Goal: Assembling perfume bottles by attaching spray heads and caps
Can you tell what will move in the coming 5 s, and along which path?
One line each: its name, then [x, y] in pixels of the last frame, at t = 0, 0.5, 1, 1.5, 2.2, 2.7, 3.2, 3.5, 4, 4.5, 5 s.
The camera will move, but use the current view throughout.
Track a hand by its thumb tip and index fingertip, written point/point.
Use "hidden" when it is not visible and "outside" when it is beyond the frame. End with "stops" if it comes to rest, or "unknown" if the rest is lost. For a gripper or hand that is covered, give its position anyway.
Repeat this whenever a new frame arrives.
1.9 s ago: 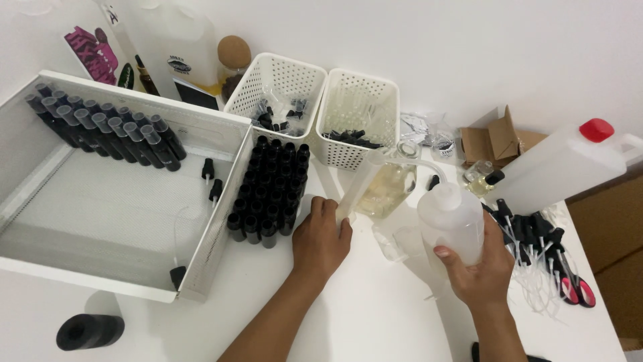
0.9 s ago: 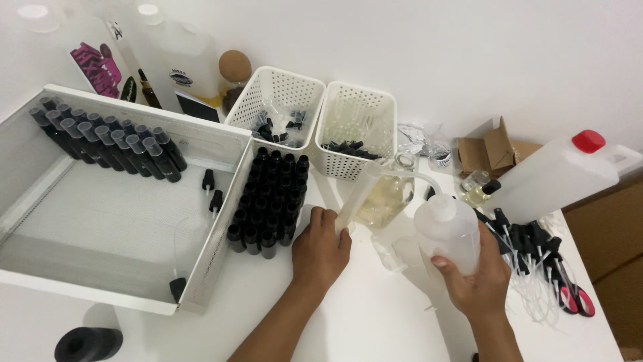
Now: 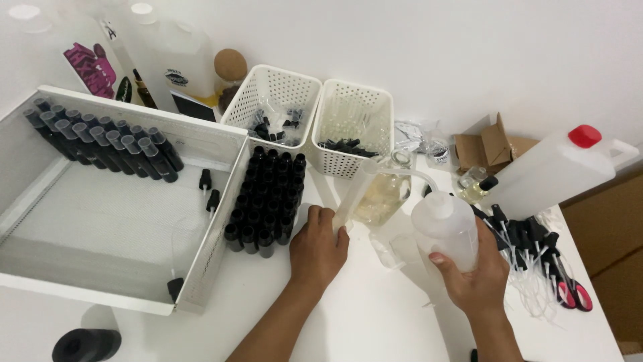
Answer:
translucent squeeze wash bottle: [445, 231] [444, 231] [482, 225] [446, 183] [431, 174] stops
plastic graduated cylinder: [355, 195] [355, 195] [355, 195] [355, 195] [355, 195] [355, 195] [356, 190] [398, 204] [431, 221] [414, 213] [409, 212]
small glass beaker: [392, 249] [392, 249] [392, 249] [392, 249] [392, 249] [376, 235] [338, 210] [329, 207] [347, 212] [353, 212] [353, 212]
left hand: [341, 230]/[331, 220] [341, 229]/[332, 221] [341, 230]/[331, 219] [324, 222]/[321, 201] [334, 223]/[338, 217] [385, 272]/[361, 219] [342, 234]/[315, 200] [337, 228]/[305, 198] [351, 228]/[329, 197] [357, 231]/[334, 201] [357, 232]/[335, 201]
right hand: [435, 254]/[473, 218] [434, 254]/[472, 219] [465, 252]/[504, 216] [436, 195]/[460, 179] [400, 278]/[426, 222] [374, 252]/[398, 194] [352, 185]/[373, 161] [416, 187]/[410, 171] [435, 219]/[416, 197] [401, 220]/[394, 194] [388, 219]/[382, 192]

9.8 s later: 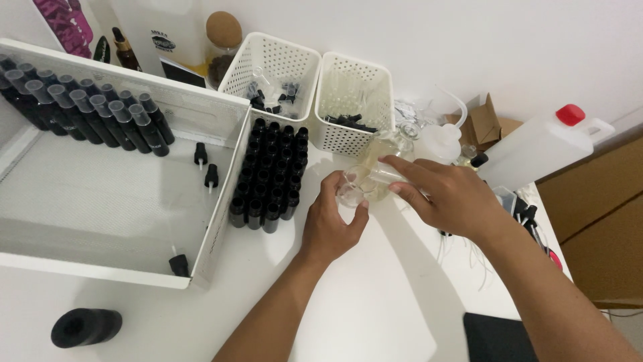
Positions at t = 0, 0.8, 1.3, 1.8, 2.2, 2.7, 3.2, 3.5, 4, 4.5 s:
plastic graduated cylinder: [414, 180] [414, 179] [415, 179] [431, 187] [433, 189] [434, 189] [408, 188] [409, 192] [402, 196] [402, 196]
small glass beaker: [357, 188] [357, 188] [356, 188] [356, 190] [356, 190] [355, 190] [353, 189] [355, 188] [370, 200] [396, 217]
left hand: [366, 205]/[344, 174] [366, 205]/[344, 174] [365, 204]/[344, 174] [360, 203]/[348, 172] [359, 203]/[349, 172] [358, 201]/[348, 171] [364, 204]/[344, 175] [365, 205]/[345, 176] [377, 220]/[360, 186] [370, 241]/[364, 199]
right hand: [393, 186]/[383, 161] [394, 183]/[385, 160] [392, 186]/[384, 163] [392, 195]/[386, 179] [394, 197]/[386, 183] [397, 198]/[387, 176] [422, 183]/[436, 162] [417, 187]/[436, 164] [392, 230]/[405, 198] [386, 235]/[406, 196]

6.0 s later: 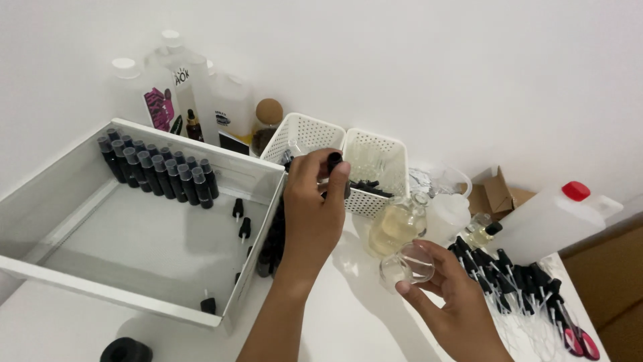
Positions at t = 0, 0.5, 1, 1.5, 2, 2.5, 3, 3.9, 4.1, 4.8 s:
small glass beaker: [407, 267] [415, 216] [402, 210] [404, 181] [394, 158] [390, 157] [385, 155] [379, 155] stops
black perfume bottle: [337, 173] [329, 169] [335, 174] [335, 172] [350, 176] [355, 181] [354, 180] stops
left hand: [342, 166]/[340, 155] [340, 166]/[336, 152] [346, 175]/[344, 162] [339, 177]/[338, 158] [350, 185]/[352, 161] [356, 187]/[359, 166] [354, 189]/[361, 166] stops
right hand: [403, 286]/[416, 243] [408, 234]/[421, 190] [398, 227]/[405, 189] [397, 195]/[406, 152] [397, 176]/[402, 142] [395, 173]/[393, 140] [397, 173]/[386, 137] [396, 169]/[377, 138] [395, 168]/[375, 137] [395, 165]/[372, 137]

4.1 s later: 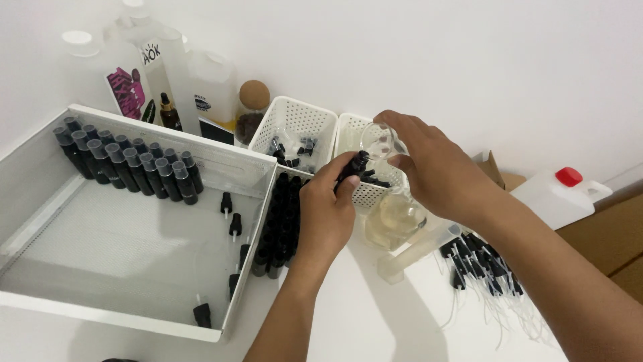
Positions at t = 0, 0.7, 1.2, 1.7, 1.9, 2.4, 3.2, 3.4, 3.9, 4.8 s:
right hand: [399, 158]/[378, 125] [400, 155]/[375, 124] [400, 157]/[375, 126] [406, 157]/[378, 126] [407, 155]/[379, 124] [415, 156]/[375, 127] [409, 157]/[372, 126] [415, 158]/[370, 126] [424, 162]/[374, 127] [426, 161]/[374, 127]

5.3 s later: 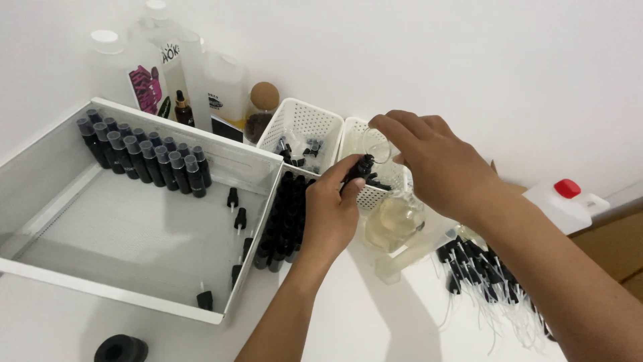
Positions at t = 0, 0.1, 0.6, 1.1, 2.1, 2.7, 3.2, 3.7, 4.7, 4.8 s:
small glass beaker: [379, 145] [377, 144] [375, 144] [376, 142] [374, 128] [394, 281] [419, 316] [417, 321] stops
black perfume bottle: [357, 173] [355, 173] [354, 172] [354, 174] [345, 173] [330, 155] [332, 158] stops
black spray head with dip tube: hidden hidden hidden hidden hidden [454, 285] [454, 285] [454, 285] [455, 273] [468, 271]
left hand: [358, 180]/[363, 157] [357, 180]/[363, 156] [355, 180]/[361, 156] [354, 182]/[362, 158] [347, 179]/[353, 155] [332, 160]/[326, 138] [335, 165]/[325, 141] [334, 167]/[323, 143] [335, 166]/[327, 140] [337, 167]/[330, 143]
right hand: [439, 168]/[375, 130] [434, 166]/[374, 128] [440, 165]/[369, 129] [429, 154]/[368, 135] [399, 133]/[354, 136] [374, 303]/[404, 266] [410, 333]/[438, 316] [463, 331]/[466, 316] [449, 280]/[462, 279] [462, 276]/[478, 272]

